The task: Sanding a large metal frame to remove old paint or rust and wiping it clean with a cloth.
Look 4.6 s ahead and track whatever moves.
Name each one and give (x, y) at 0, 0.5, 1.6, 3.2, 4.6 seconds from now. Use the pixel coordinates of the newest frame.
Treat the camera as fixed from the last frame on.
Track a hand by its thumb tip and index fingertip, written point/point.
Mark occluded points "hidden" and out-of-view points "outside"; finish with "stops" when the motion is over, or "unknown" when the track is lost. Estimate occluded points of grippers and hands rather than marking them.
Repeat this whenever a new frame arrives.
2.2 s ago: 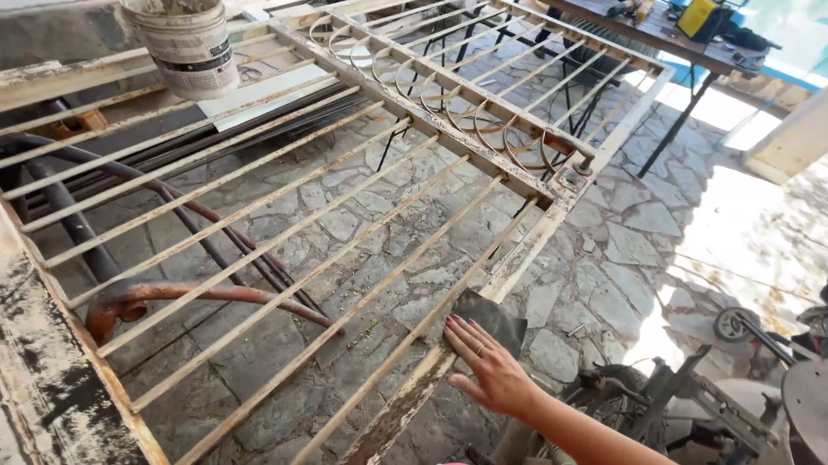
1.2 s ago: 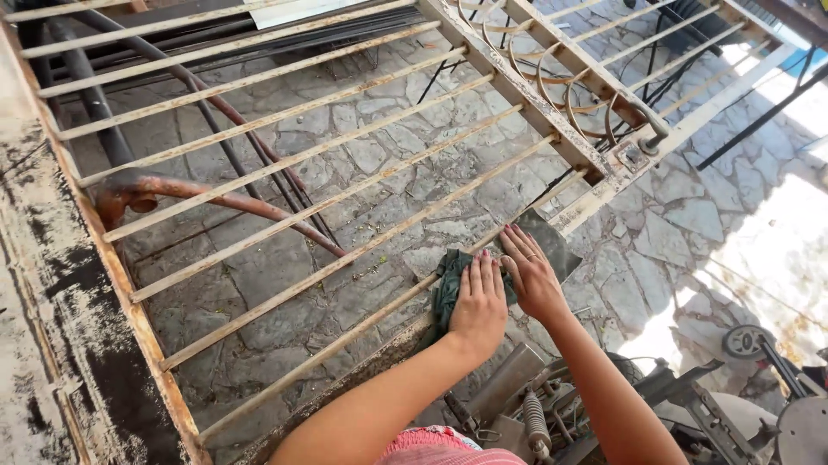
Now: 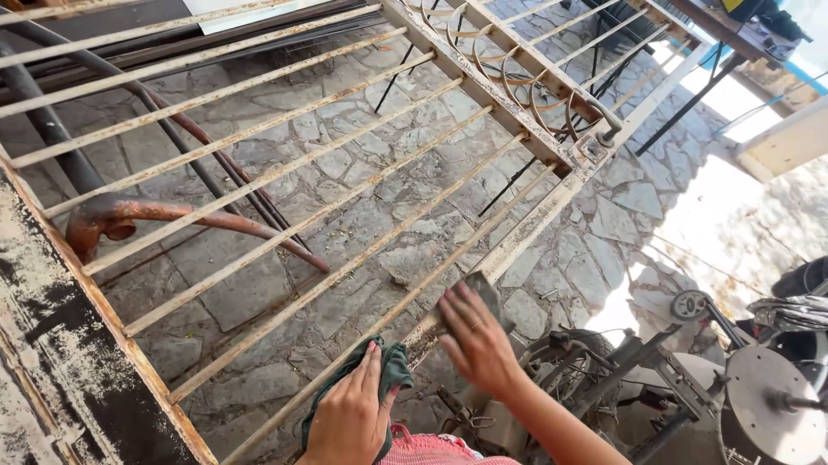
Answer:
dark gray sandpaper sheet: (476, 304) (457, 320) (522, 266) (602, 179) (598, 139)
dark green cloth: (367, 381) (367, 378) (363, 379) (424, 321) (525, 231)
left hand: (398, 391)/(377, 346) (399, 389)/(379, 345) (397, 385)/(375, 344) (441, 319)/(424, 301) (535, 233)/(519, 207)
right hand: (432, 349)/(431, 310) (427, 375)/(421, 321) (473, 300)/(480, 256) (574, 216)/(566, 181) (615, 183)/(581, 167)

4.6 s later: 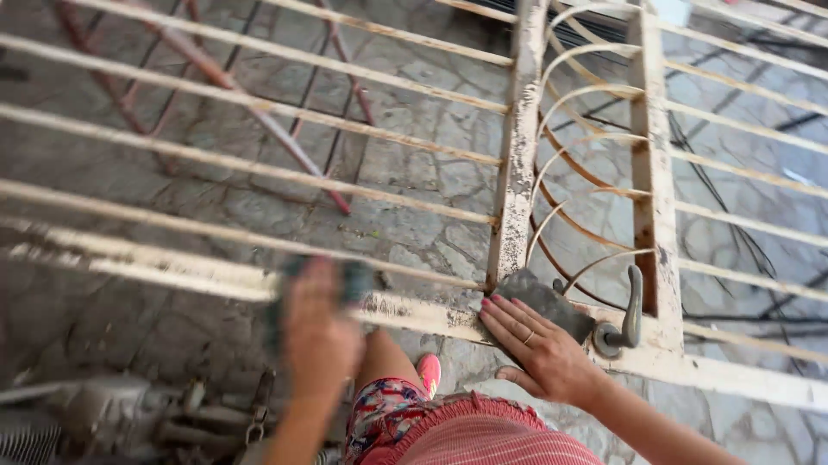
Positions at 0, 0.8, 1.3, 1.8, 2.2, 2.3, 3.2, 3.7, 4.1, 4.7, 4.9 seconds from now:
dark gray sandpaper sheet: (541, 307) (566, 328) (450, 295) (443, 300) (421, 300) (427, 305) (454, 300) (511, 325) (566, 327) (549, 343) (545, 347)
dark green cloth: (318, 294) (459, 342) (212, 279) (219, 291) (215, 285) (217, 284) (216, 283) (249, 298) (483, 354) (281, 305) (240, 290)
left hand: (346, 316)/(336, 265) (467, 356)/(469, 313) (202, 245)/(175, 225) (197, 244)/(172, 226) (199, 244)/(175, 223) (198, 245)/(174, 224) (201, 247)/(175, 222) (267, 270)/(241, 241) (503, 338)/(483, 302) (272, 269)/(234, 244) (220, 248)/(181, 228)
right hand: (496, 378)/(482, 315) (516, 417)/(502, 326) (458, 413)/(414, 318) (444, 416)/(396, 325) (424, 407)/(379, 317) (437, 416)/(389, 324) (457, 409)/(409, 330) (529, 444)/(463, 352) (557, 434)/(528, 384) (532, 381)/(514, 301) (491, 382)/(500, 321)

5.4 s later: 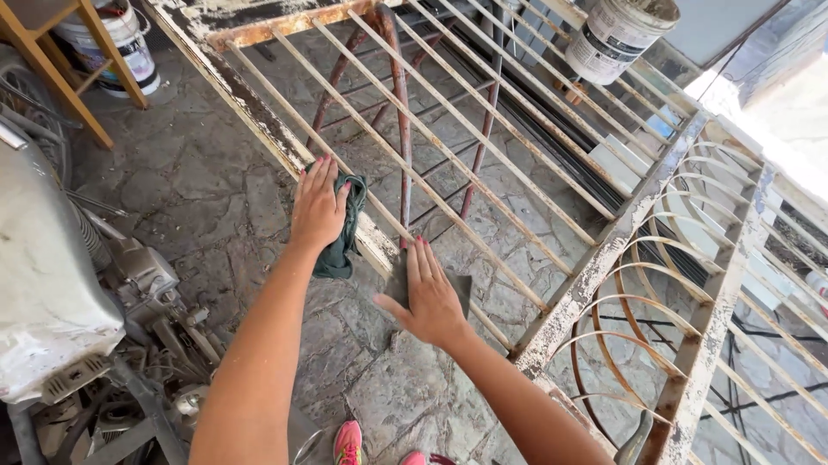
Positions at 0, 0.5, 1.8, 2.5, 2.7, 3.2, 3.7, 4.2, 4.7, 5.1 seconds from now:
dark gray sandpaper sheet: (432, 292) (421, 293) (442, 295) (397, 253) (409, 267) (460, 325) (439, 308) (512, 394) (537, 413) (565, 456)
dark green cloth: (338, 223) (336, 222) (337, 218) (334, 219) (334, 221) (335, 220) (335, 218) (334, 218) (336, 217) (456, 333)
left hand: (352, 183)/(336, 161) (351, 186)/(334, 161) (345, 184)/(335, 164) (352, 188)/(335, 166) (351, 189)/(334, 165) (350, 190)/(334, 166) (349, 186)/(334, 165) (348, 186)/(331, 161) (348, 191)/(333, 167) (464, 340)/(473, 306)
right hand: (371, 306)/(414, 248) (359, 316)/(404, 248) (378, 327)/(415, 254) (337, 293)/(376, 213) (345, 302)/(390, 225) (391, 365)/(438, 282) (386, 346)/(419, 267) (428, 401)/(499, 337) (445, 410)/(532, 354) (493, 452)/(565, 396)

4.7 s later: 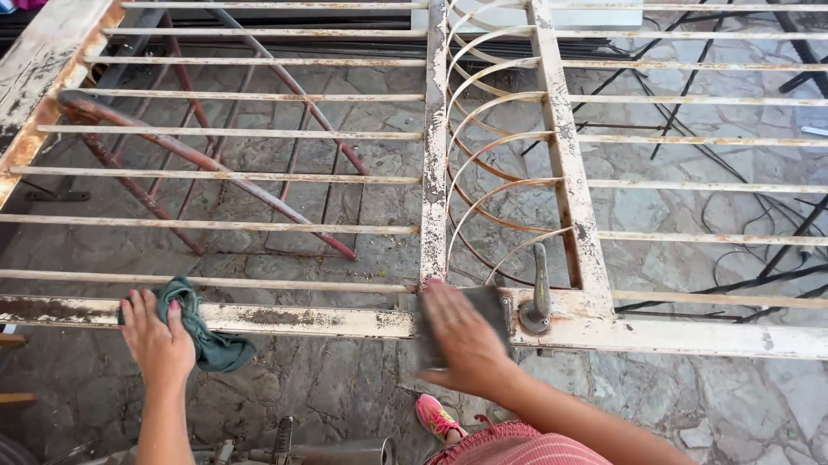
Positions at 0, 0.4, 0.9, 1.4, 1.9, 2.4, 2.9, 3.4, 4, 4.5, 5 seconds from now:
dark gray sandpaper sheet: (466, 325) (506, 338) (506, 340) (363, 314) (323, 313) (317, 317) (334, 316) (319, 314) (320, 315) (336, 318) (340, 320)
dark green cloth: (192, 325) (355, 329) (211, 330) (207, 325) stops
left hand: (171, 303)/(147, 290) (366, 327)/(351, 296) (184, 299)/(163, 286) (181, 292)/(156, 282) (185, 290)/(158, 281) (182, 293)/(154, 282) (177, 294)/(151, 284) (187, 289)/(158, 282) (188, 289)/(159, 283) (183, 291)/(156, 283) (178, 292)/(151, 283)
right hand: (406, 384)/(418, 293) (462, 380)/(468, 299) (468, 382)/(467, 305) (338, 386)/(313, 302) (333, 388)/(278, 313) (326, 394)/(267, 318) (342, 394)/(274, 325) (332, 393)/(271, 321) (339, 400)/(281, 319) (343, 398)/(283, 319) (348, 397)/(289, 320)

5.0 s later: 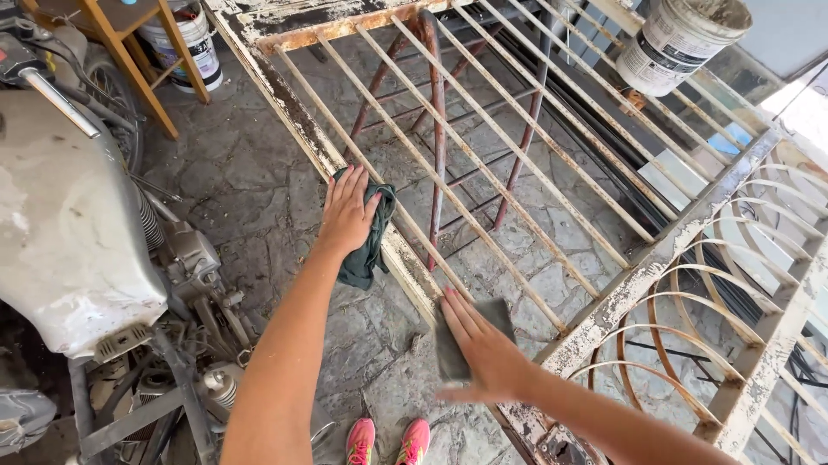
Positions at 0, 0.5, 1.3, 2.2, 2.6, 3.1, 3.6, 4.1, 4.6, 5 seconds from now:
dark gray sandpaper sheet: (475, 336) (477, 335) (539, 401) (422, 272) (523, 380) (549, 423) outside outside outside outside
dark green cloth: (366, 230) (369, 232) (456, 349) (367, 221) (377, 240) (476, 359) (507, 407) (478, 362) (535, 441) (532, 445)
left hand: (378, 193)/(366, 170) (381, 194)/(370, 170) (485, 344)/(486, 314) (374, 180)/(358, 158) (401, 218)/(391, 188) (503, 369)/(506, 338) (531, 449)/(561, 422) (491, 383)/(495, 347) (544, 458)/(546, 420) (547, 453)/(542, 417)
right hand: (426, 393)/(437, 293) (430, 385)/(443, 290) outside/(491, 374) (386, 313)/(397, 232) (468, 408)/(477, 350) (493, 432)/(504, 385) outside outside outside outside

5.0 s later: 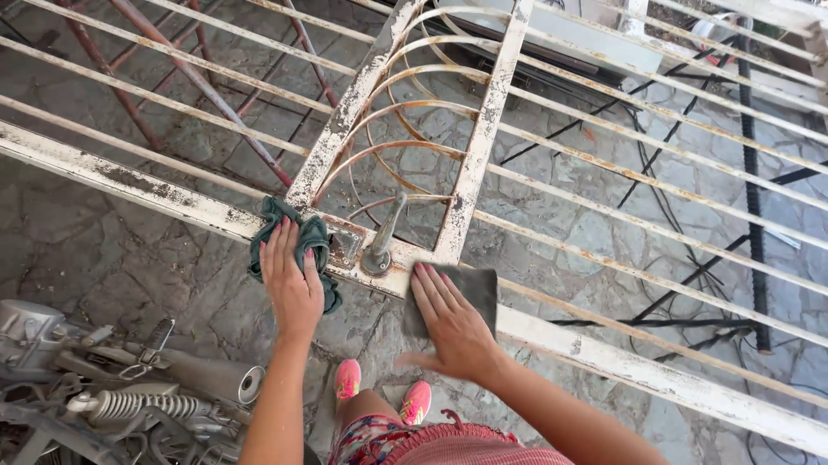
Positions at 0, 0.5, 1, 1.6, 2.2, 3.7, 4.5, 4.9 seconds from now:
dark gray sandpaper sheet: (455, 297) (447, 283) (431, 275) (427, 282) (395, 283) (410, 292) (510, 320) (682, 397)
dark green cloth: (295, 251) (295, 246) (289, 240) (291, 241) (290, 241) (292, 240) (280, 240) (336, 265)
left hand: (308, 249)/(296, 225) (311, 250)/(299, 224) (308, 253)/(296, 224) (308, 253)/(296, 225) (308, 256)/(296, 225) (314, 260)/(301, 228) (305, 262)/(262, 210) (346, 303)/(345, 260)
right hand: (391, 366)/(410, 273) (384, 354)/(400, 265) (366, 337)/(391, 254) (332, 305)/(399, 242) (355, 351)/(345, 287) (370, 346)/(359, 288) (441, 336)/(492, 279) (644, 333)/(705, 352)

